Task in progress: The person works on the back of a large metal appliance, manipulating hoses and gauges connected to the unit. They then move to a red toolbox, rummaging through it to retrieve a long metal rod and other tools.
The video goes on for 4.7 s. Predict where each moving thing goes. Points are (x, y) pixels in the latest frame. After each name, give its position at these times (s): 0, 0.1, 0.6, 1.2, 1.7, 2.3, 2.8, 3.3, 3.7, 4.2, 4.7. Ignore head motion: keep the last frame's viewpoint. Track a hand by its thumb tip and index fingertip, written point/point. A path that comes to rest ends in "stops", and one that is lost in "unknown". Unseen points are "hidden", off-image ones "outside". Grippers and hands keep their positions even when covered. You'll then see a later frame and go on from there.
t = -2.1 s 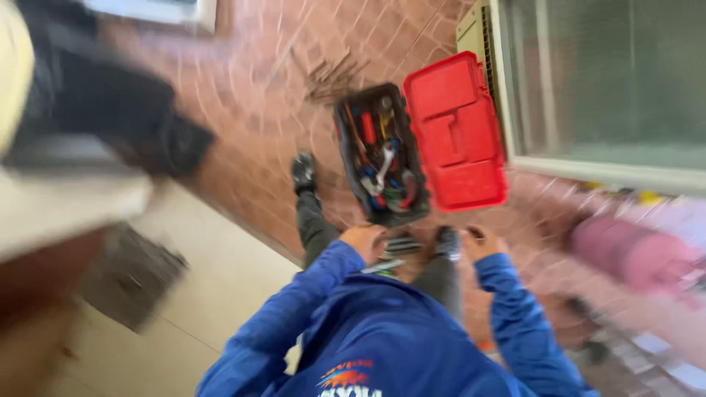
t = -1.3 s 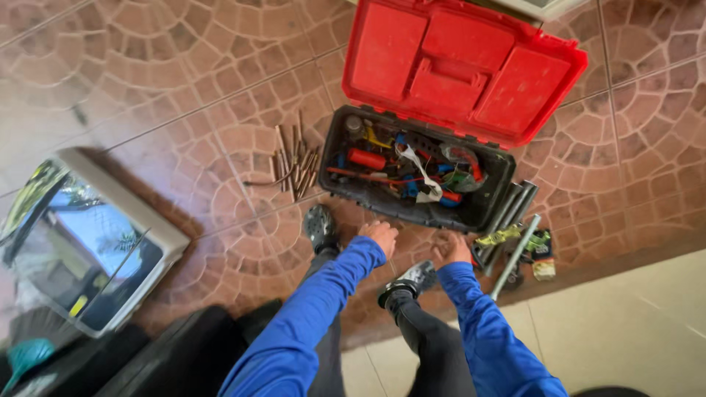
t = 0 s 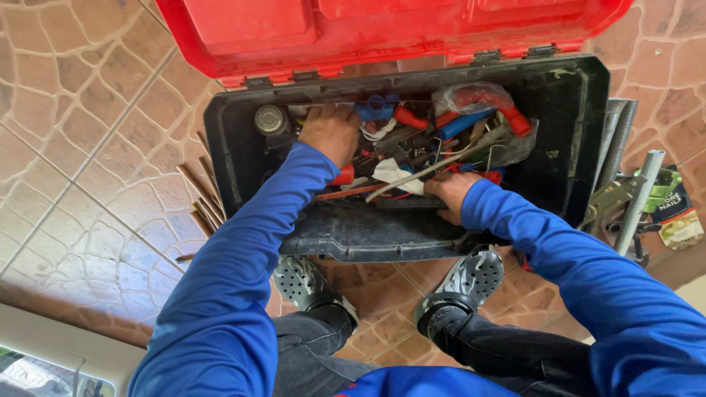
orange hacksaw blade: (353, 192) (353, 192) (353, 192) (353, 192) (353, 192) (353, 192) (353, 192) (353, 192) (353, 192) (353, 192) (325, 193)
grey cable with plug: (430, 169) (434, 169) (434, 177) (450, 198) (512, 87) (533, 159) (475, 188) (471, 191) (446, 116) (441, 100) (441, 100)
white cloth strip: (395, 175) (395, 175) (421, 188) (398, 206) (398, 206) (413, 158) (420, 138) (420, 138) (378, 101) (365, 113) (363, 116)
left hand: (356, 134)/(354, 122) (367, 140)/(372, 130) (410, 206)/(416, 183) (383, 108)/(382, 105) (425, 217)/(420, 150) (391, 155)/(397, 139) (410, 208)/(423, 183) (416, 190)/(428, 174) (358, 121)/(365, 108) (355, 128)/(354, 118) (377, 167)/(378, 160)
right hand: (440, 214)/(429, 192) (440, 217)/(432, 197) (463, 192)/(444, 154) (467, 197)/(462, 183) (510, 118)/(524, 117) (524, 143)/(505, 130) (493, 173)/(488, 163) (490, 178)/(484, 148) (487, 121)/(499, 108) (448, 193)/(446, 168) (439, 201)/(424, 175)

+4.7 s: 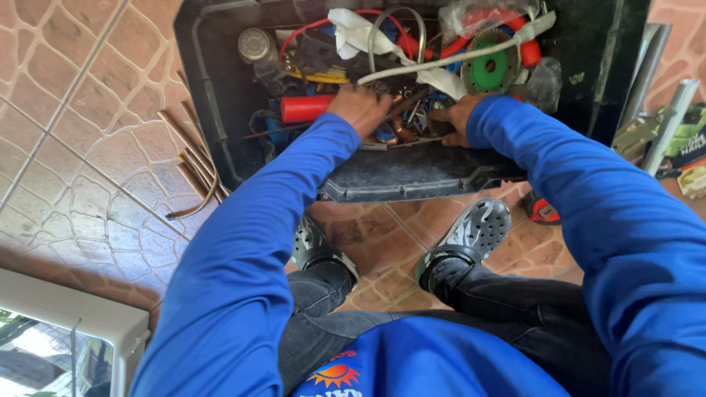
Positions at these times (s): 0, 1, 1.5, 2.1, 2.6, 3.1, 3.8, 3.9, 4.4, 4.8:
orange hacksaw blade: (320, 124) (322, 69) stops
left hand: (377, 108)/(378, 101) (371, 128)/(380, 119) (376, 148)/(378, 148) (362, 141)/(366, 128) (377, 132)/(385, 115) (400, 136)/(410, 129) (399, 86)/(402, 96) (398, 87)/(398, 100) (327, 121)/(322, 117) (306, 121)/(302, 106)
right hand: (444, 144)/(428, 116) (454, 134)/(420, 123) (488, 122)/(475, 117) (501, 115)/(490, 110) (503, 118)/(483, 109) (501, 118)/(481, 110) (435, 70)/(427, 82) (447, 62)/(439, 83) (460, 89)/(454, 98) (412, 125)/(417, 123)

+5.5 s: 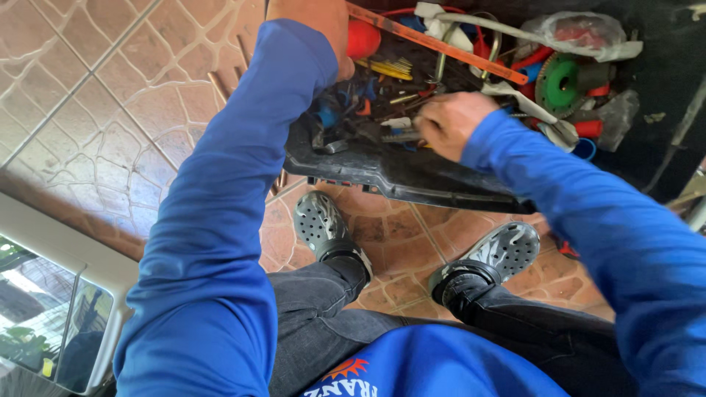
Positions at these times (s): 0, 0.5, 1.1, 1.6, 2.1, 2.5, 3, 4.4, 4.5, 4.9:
small jar with silver cap: (330, 24) (330, 24) (330, 24) (330, 24) (330, 24) (330, 24) (330, 24) outside (239, 0) (248, 5)
orange hacksaw blade: (425, 41) (429, 48) (431, 50) (425, 58) (493, 134) stops
red cylinder with copper ends: (359, 39) (335, 49) (352, 64) (344, 34) (393, 86) (454, 147) stops
grey cable with plug: (541, 39) (541, 39) (541, 39) (541, 39) (541, 39) (541, 39) (469, 32) (513, 23) stops
blue T pipe fitting: hidden hidden hidden hidden hidden hidden hidden (431, 59) (431, 62) (449, 50)
white cloth strip: (447, 31) (447, 31) (447, 31) (447, 31) (447, 31) (447, 31) (433, 32) (534, 119) stops
left hand: (345, 62)/(325, 31) (336, 80)/(313, 47) (351, 72)/(347, 40) (356, 45)/(338, 6) (385, 95)/(380, 55) (363, 52)/(378, 20) (389, 133)/(386, 132) (246, 8)/outside (259, 23)/outside outside
right hand: (422, 124)/(430, 126) (372, 120)/(376, 117) (496, 119)/(523, 117) (407, 109)/(422, 122) (497, 96)/(501, 99) (491, 120)/(496, 95) (469, 56)/(459, 39) (421, 86)/(429, 19) (422, 92)/(426, 41) (404, 169)/(396, 129)

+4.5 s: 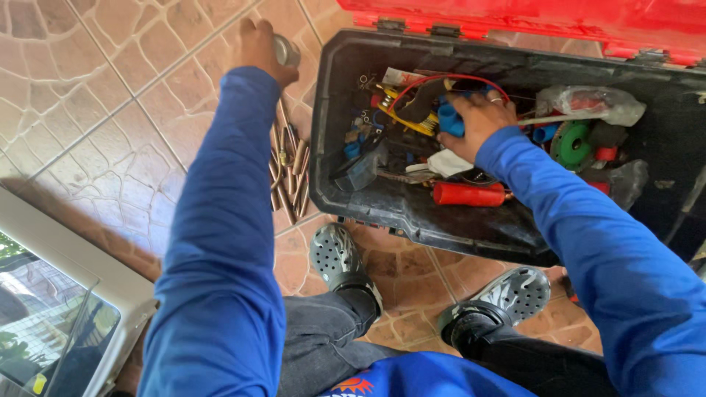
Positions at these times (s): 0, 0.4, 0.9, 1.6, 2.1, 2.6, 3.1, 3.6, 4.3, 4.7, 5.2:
grey cable with plug: (557, 118) (557, 118) (495, 119) (563, 187) (562, 203) stops
clear plastic bag: (588, 105) (588, 105) (588, 105) (588, 105) (588, 105) (588, 105) (682, 125) (700, 130) (680, 170) (683, 171) (600, 219)
blue T pipe fitting: (452, 116) (470, 107) (470, 107) (447, 172) hidden hidden hidden hidden hidden (415, 161) (415, 161)
yellow hex key holder: (408, 112) (408, 112) (432, 120) (394, 111) (395, 106) (395, 106) (370, 119) (374, 119) (377, 128) (401, 127) (401, 127)
orange curved pipe: hidden hidden hidden hidden (514, 133) (499, 134) (529, 150) stops
left hand: (296, 69)/(268, 34) (294, 34)/outside (420, 131)/(437, 82) (470, 138)/(475, 119) (448, 171)/(454, 142) (445, 152)/(462, 133) (424, 152)/(418, 128) (411, 165)/(417, 136) (414, 166)/(419, 150) (590, 200)/(623, 146) (551, 239)/(553, 224)
right hand: (442, 141)/(448, 97) (422, 212)/(417, 174) (467, 144)/(496, 85) (479, 206)/(473, 175) (496, 140)/(501, 120) (506, 145)/(525, 113) (540, 149)/(581, 136) (578, 186)/(610, 160) (568, 236)/(595, 191) (580, 235)/(600, 214) (641, 234)/(673, 217)

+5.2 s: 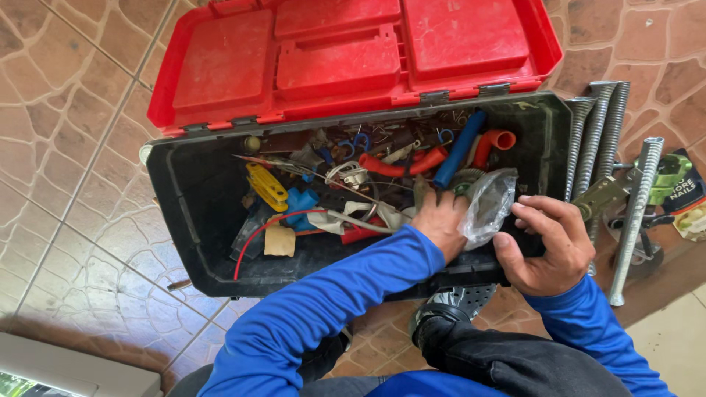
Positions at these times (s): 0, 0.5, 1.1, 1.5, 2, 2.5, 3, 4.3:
long thin metal rod: (410, 150) (410, 150) (410, 150) (410, 150) (410, 150) (410, 150) (410, 150) (479, 167)
clear plastic bag: (489, 206) (493, 211) (500, 202) (486, 218) (472, 282) stops
orange curved pipe: (399, 169) (399, 169) (399, 169) (399, 169) (399, 169) (399, 169) (403, 167) (381, 167)
left hand: (463, 233)/(462, 216) (464, 236)/(458, 224) (473, 224)/(471, 197) (380, 243)/(377, 218) (292, 166)/(292, 132) (285, 166)/(287, 140) (297, 178)/(298, 154) (252, 163)/(248, 161)
right hand: (499, 229)/(518, 205) (507, 230)/(522, 205) (510, 226)/(525, 207) (514, 225)/(528, 207) (488, 271)/(515, 218) (328, 263)/(322, 239) (365, 220)/(365, 171) (411, 176)/(404, 166)

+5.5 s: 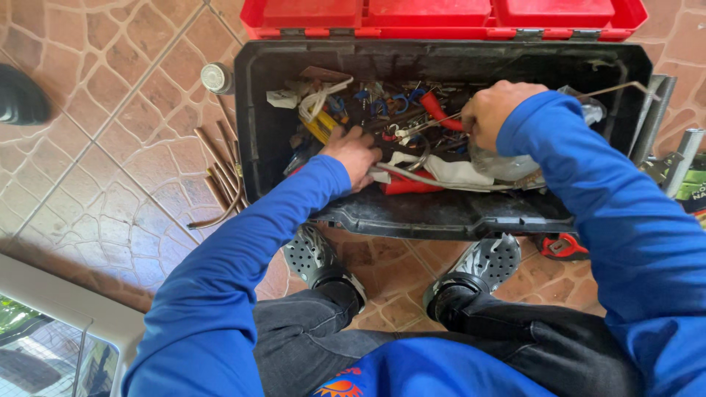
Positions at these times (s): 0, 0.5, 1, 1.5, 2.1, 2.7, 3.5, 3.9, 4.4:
long thin metal rod: (552, 99) (526, 114) (495, 131) (510, 126) (586, 113) (541, 117) (522, 201) (511, 178) outside
grey cable with plug: (452, 185) (452, 185) (452, 185) (435, 170) (411, 99) (407, 107) (441, 104) stops
clear plastic bag: (524, 154) (512, 94) stops
white cloth strip: (455, 171) (455, 171) (455, 171) (440, 161) (390, 104) (408, 111) stops
orange curved pipe: (439, 112) (442, 97) (438, 94) (438, 94) (434, 88) hidden hidden hidden hidden
red wire: hidden (365, 116) (325, 86) (325, 86) hidden hidden hidden hidden hidden
left hand: (368, 182)/(374, 162) (343, 132)/(333, 125) (369, 179)/(392, 147) (355, 159)/(360, 155) (343, 88)/(344, 77) (357, 98)/(350, 67) (475, 180)/(482, 157) (413, 159)/(412, 149) outside
right hand: (480, 135)/(468, 130) (463, 104)/(458, 94) (454, 130)/(449, 120) (464, 122)/(459, 111) (507, 149)/(502, 147) (484, 122)/(475, 112) (524, 225)/(515, 199) (562, 203)/(561, 182) outside

